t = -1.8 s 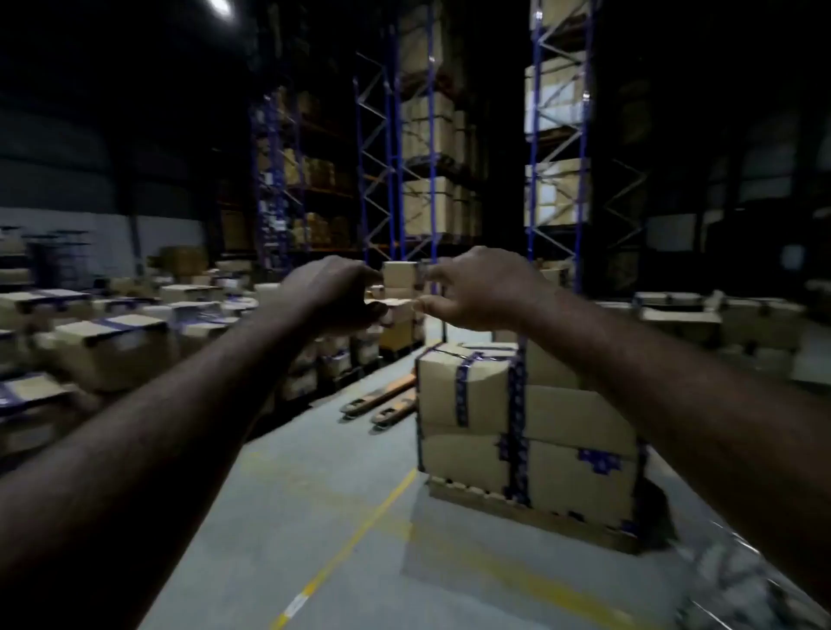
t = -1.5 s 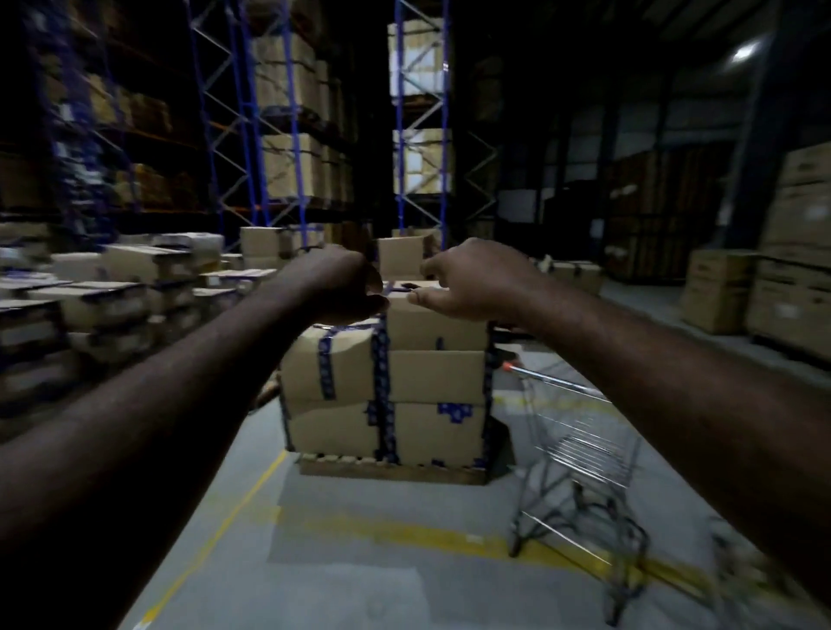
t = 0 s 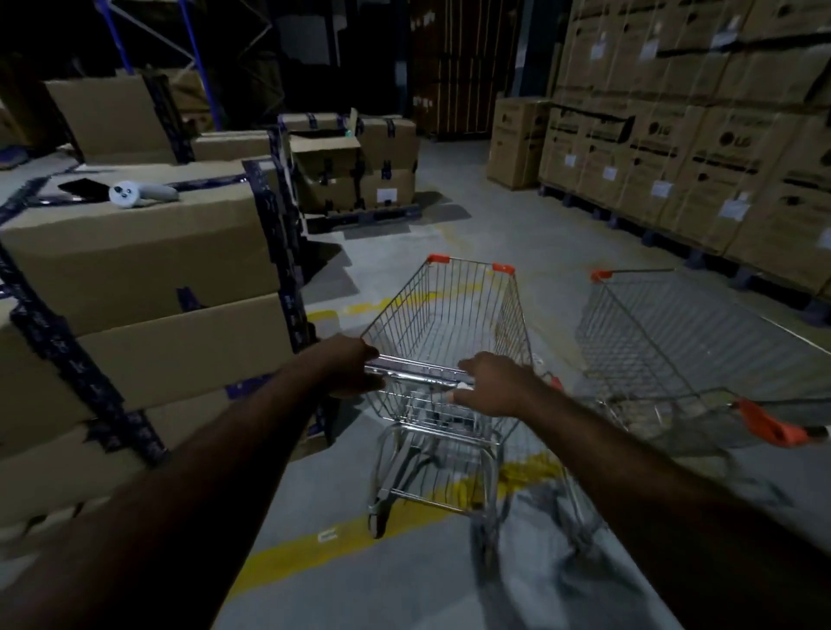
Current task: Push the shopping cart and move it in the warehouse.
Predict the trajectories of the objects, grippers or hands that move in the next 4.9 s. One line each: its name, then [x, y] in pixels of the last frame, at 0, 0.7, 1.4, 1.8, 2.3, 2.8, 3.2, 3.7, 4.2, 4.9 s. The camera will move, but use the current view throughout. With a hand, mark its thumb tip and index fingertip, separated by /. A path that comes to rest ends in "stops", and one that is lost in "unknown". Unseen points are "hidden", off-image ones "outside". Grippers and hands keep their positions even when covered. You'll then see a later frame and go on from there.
wire shopping cart with red corners: [448, 364] [459, 370] [433, 520] [410, 616] outside hidden hidden hidden hidden hidden
left hand: [384, 382]/[370, 370] [417, 412]/[386, 407] [397, 609]/[328, 537] outside outside unknown
right hand: [443, 392]/[461, 358] [460, 403]/[488, 420] [461, 571]/[484, 544] [460, 617]/[450, 558] outside outside unknown

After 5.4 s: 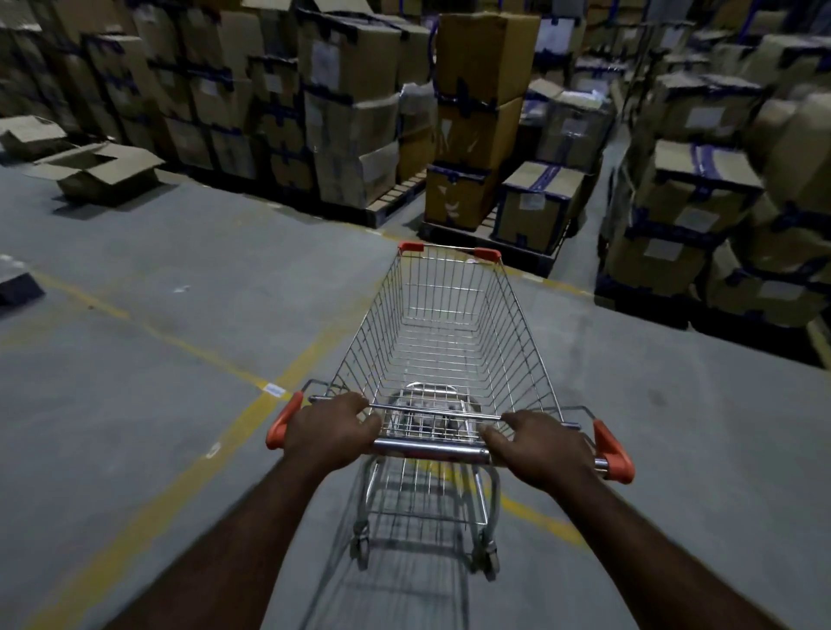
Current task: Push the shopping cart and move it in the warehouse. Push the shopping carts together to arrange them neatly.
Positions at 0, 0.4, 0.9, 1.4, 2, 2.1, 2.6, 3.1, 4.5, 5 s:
wire shopping cart with red corners: [435, 383] [401, 278] [389, 205] [378, 167] [365, 141] [367, 140] [372, 140] [418, 150] hidden hidden
left hand: [378, 410]/[366, 405] [361, 305]/[353, 312] [364, 230]/[354, 237] [339, 186]/[342, 193] [360, 163]/[355, 177] [362, 163]/[353, 176] [394, 172]/[388, 179] [532, 207]/[559, 192] unknown
right hand: [479, 422]/[502, 414] [433, 316]/[459, 328] [417, 229]/[436, 241] [375, 192]/[394, 206] [376, 178]/[384, 181] [377, 177]/[385, 180] [389, 163]/[399, 167] [534, 194]/[570, 194] unknown

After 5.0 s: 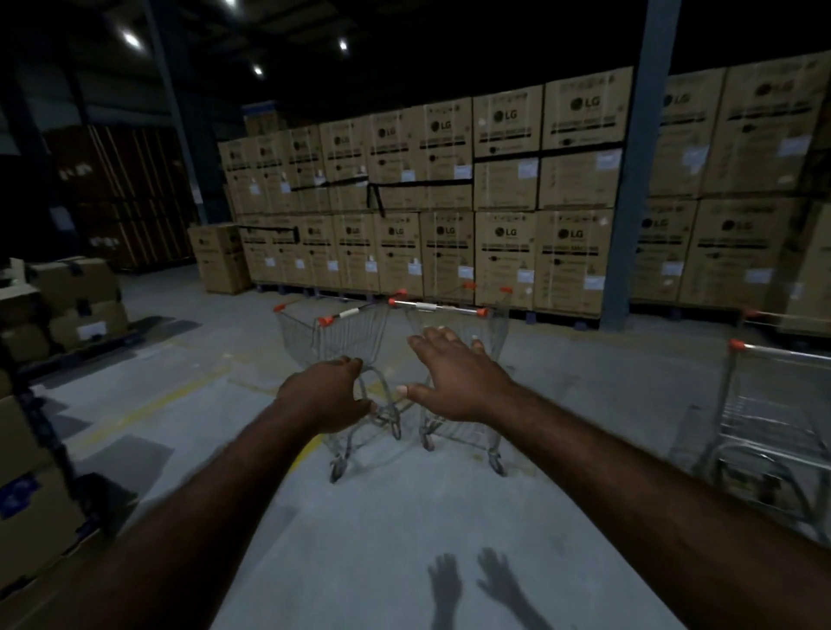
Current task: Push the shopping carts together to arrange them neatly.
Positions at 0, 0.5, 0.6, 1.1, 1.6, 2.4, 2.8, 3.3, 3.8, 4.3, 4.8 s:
wire shopping cart missing one red corner: [338, 357] [338, 357] [338, 357] [338, 357] [338, 357] [327, 354] [309, 358] [281, 376] [258, 399] [229, 431] [185, 481]
left hand: [376, 401]/[359, 352] [385, 321]/[371, 301] [382, 310]/[368, 294] [371, 290]/[360, 278] [356, 297]/[343, 290] [343, 309]/[329, 318] [341, 300]/[323, 320] [327, 319]/[309, 333] [327, 324]/[302, 346] [313, 336]/[288, 365] [289, 352]/[259, 393]
right hand: [400, 382]/[411, 329] [392, 307]/[398, 280] [387, 299]/[393, 274] [376, 279]/[379, 263] [364, 289]/[363, 280] [352, 302]/[355, 308] [345, 306]/[344, 308] [333, 314]/[327, 317] [324, 324]/[314, 329] [308, 340]/[291, 347] [276, 365]/[256, 373]

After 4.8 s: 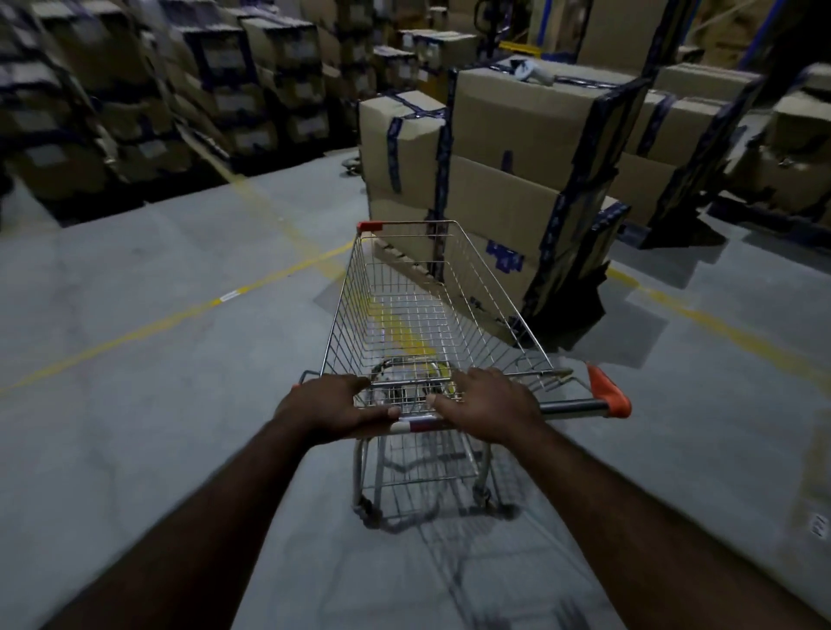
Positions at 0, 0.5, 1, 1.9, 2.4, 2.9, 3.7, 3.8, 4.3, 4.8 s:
wire shopping cart missing one red corner: [415, 353] [335, 330] [271, 300] [121, 264] [9, 252] outside outside outside outside outside
left hand: [401, 405]/[371, 377] [311, 364]/[286, 355] [251, 315]/[224, 329] [93, 282]/[60, 290] outside outside outside outside outside outside
right hand: [429, 395]/[453, 372] [340, 356]/[366, 339] [277, 306]/[298, 297] [164, 251]/[175, 247] [58, 236]/[76, 234] outside outside outside outside outside

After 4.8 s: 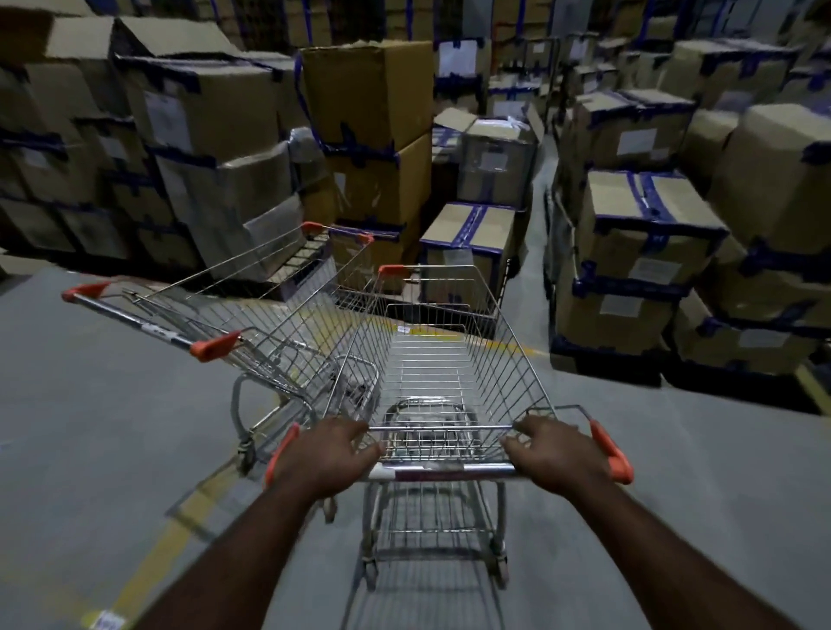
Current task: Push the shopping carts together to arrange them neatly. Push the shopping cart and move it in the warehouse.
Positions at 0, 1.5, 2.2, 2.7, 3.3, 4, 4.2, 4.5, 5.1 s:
wire shopping cart missing one red corner: [432, 400] [385, 297] [397, 318] hidden hidden hidden hidden hidden hidden
left hand: [384, 439]/[367, 419] [354, 324]/[347, 320] [517, 364]/[515, 334] outside unknown
right hand: [500, 434]/[513, 423] [441, 325]/[455, 330] [540, 355]/[558, 336] outside unknown

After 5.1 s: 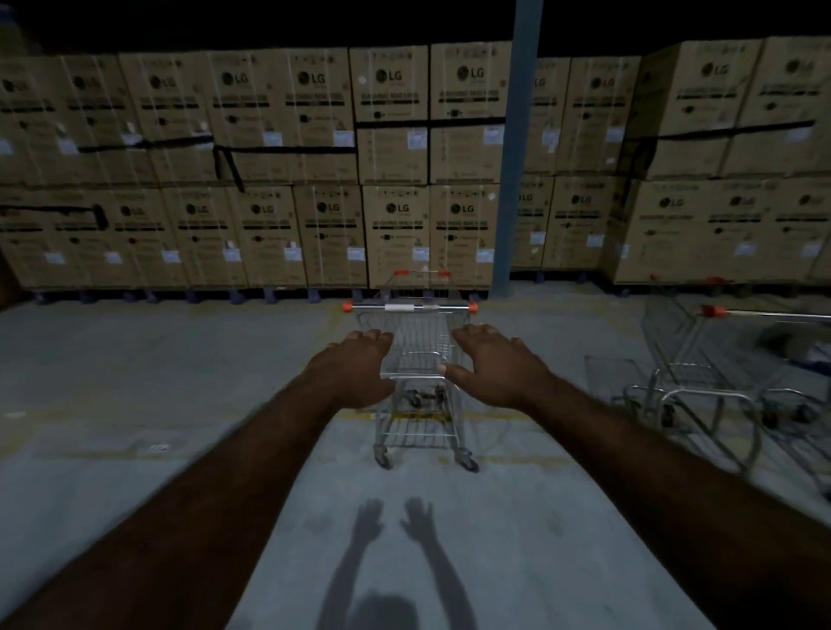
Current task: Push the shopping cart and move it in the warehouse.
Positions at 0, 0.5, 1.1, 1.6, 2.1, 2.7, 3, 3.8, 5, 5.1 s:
wire shopping cart with white handle label: [418, 357] [418, 357] [416, 337] [420, 340] [426, 343] [450, 349] [462, 357] [516, 413] outside outside
left hand: [399, 380]/[388, 325] [391, 316]/[385, 287] [384, 302]/[377, 292] [387, 297]/[383, 299] [375, 307]/[380, 307] [376, 289]/[386, 300] [381, 289]/[394, 299] [414, 316]/[433, 325] [490, 417]/[527, 438] [502, 431]/[540, 456]
right hand: [437, 362]/[453, 325] [425, 299]/[434, 286] [418, 291]/[429, 283] [403, 290]/[424, 302] [400, 306]/[418, 307] [392, 294]/[426, 309] [396, 299]/[428, 314] [420, 338]/[446, 362] [463, 477]/[471, 532] [471, 500]/[476, 558]

